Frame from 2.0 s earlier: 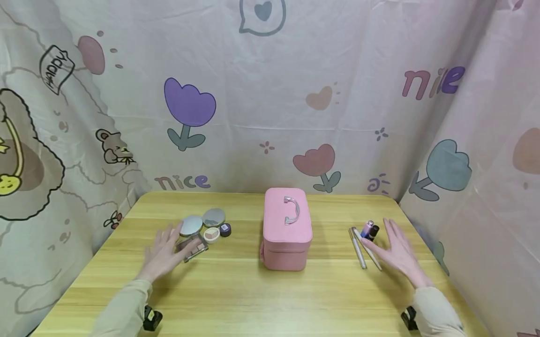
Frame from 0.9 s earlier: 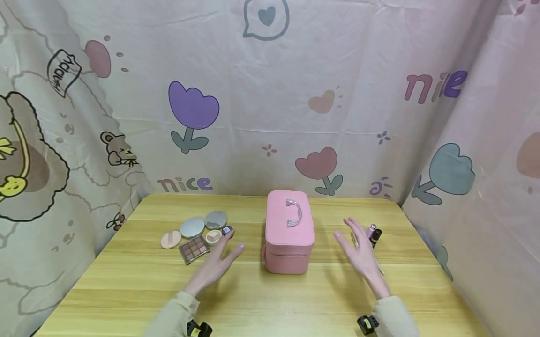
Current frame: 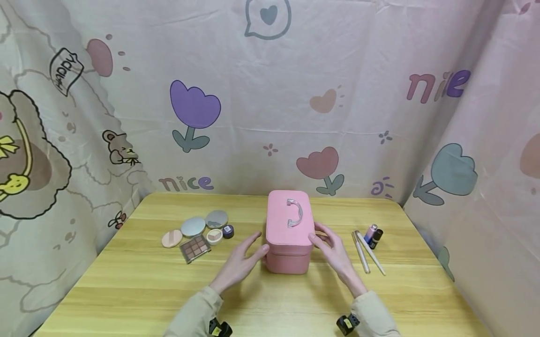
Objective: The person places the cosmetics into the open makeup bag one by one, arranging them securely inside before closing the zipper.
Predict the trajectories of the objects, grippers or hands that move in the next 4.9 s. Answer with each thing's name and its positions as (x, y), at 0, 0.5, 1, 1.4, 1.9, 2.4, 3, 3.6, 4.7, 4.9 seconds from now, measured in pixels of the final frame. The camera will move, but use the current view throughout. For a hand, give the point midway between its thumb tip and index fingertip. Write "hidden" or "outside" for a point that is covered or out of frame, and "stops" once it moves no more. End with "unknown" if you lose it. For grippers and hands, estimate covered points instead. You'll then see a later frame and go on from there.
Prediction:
pink makeup case with hinged lid: (290, 231) (289, 230) (288, 230) (289, 231) (290, 228) (294, 226) (301, 226) (307, 229) stops
left hand: (257, 240) (263, 241) (262, 240) (262, 239) (266, 233) (273, 227) (292, 220) (279, 228) (261, 236) (261, 236)
right hand: (307, 231) (307, 231) (306, 232) (306, 232) (311, 233) (318, 232) (327, 227) (338, 228) (345, 217) (347, 218)

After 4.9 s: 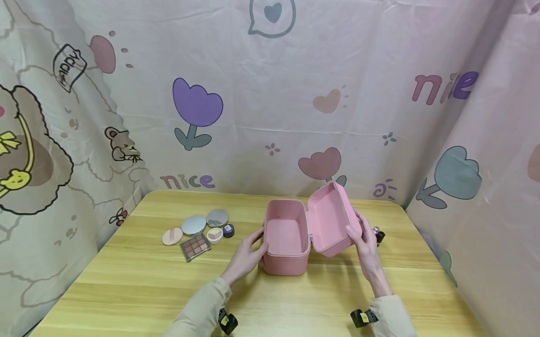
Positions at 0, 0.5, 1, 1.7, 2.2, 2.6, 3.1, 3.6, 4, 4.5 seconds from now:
eyeshadow palette: (196, 246) (196, 246) (196, 246) (196, 246) (195, 247) (195, 246) (195, 247) (196, 238) (207, 232) (226, 223)
left hand: (261, 236) (251, 233) (200, 233) (188, 248) (187, 249) (186, 248) (185, 248) (188, 240) (199, 233) (219, 224)

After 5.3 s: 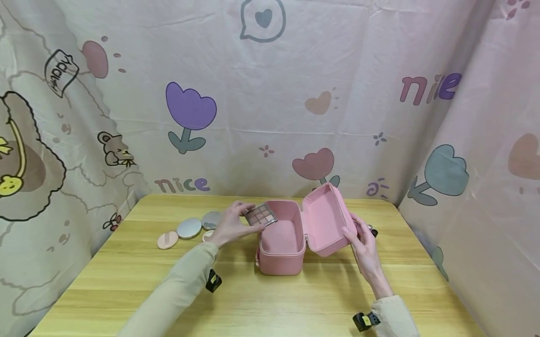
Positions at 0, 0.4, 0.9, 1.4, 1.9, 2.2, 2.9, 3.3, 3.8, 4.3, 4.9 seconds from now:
eyeshadow palette: (261, 216) (272, 214) (280, 216) (284, 218) (285, 220) (285, 228) stops
left hand: (254, 218) (267, 215) (276, 216) (278, 218) (279, 222) (281, 219) (277, 210) (264, 205) (230, 202) (208, 211) (207, 219)

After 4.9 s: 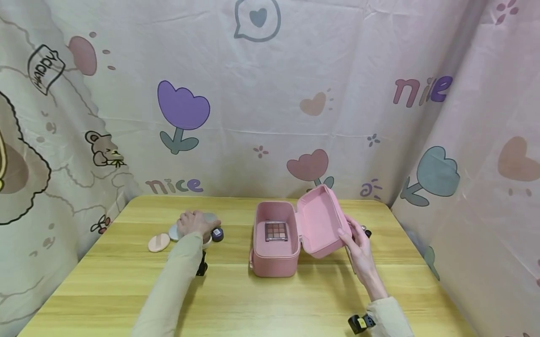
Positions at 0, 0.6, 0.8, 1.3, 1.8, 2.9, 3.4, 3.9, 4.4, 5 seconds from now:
round mirrored silver compact: (208, 219) (208, 220) (210, 217) (216, 210) (227, 206) (264, 209) (274, 215) (280, 219) (279, 222) (278, 230)
left hand: (200, 221) (200, 223) (202, 221) (210, 214) (220, 208) (258, 211) (270, 221) stops

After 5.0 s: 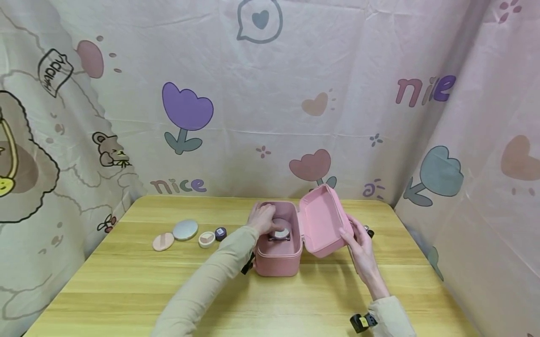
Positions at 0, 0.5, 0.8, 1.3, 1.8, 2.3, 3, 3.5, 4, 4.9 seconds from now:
round pale silver-blue compact: (186, 229) (186, 229) (186, 229) (186, 229) (186, 229) (186, 229) (187, 228) (188, 227) (190, 223) (208, 211)
left hand: (274, 224) (272, 209) (257, 203) (227, 199) (197, 201) (180, 218) (181, 232) (182, 233) (182, 226) (202, 212)

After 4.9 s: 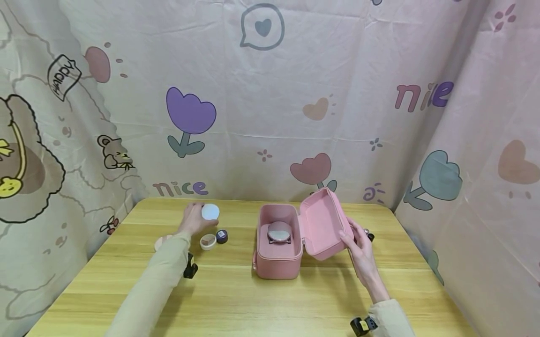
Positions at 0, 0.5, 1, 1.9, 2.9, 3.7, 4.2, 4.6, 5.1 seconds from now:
round pale silver-blue compact: (210, 213) (224, 208) (241, 207) (271, 214) (283, 222) (283, 227) stops
left hand: (204, 214) (218, 210) (237, 209) (267, 216) (278, 227) (279, 223) (276, 214) (262, 210) (233, 217)

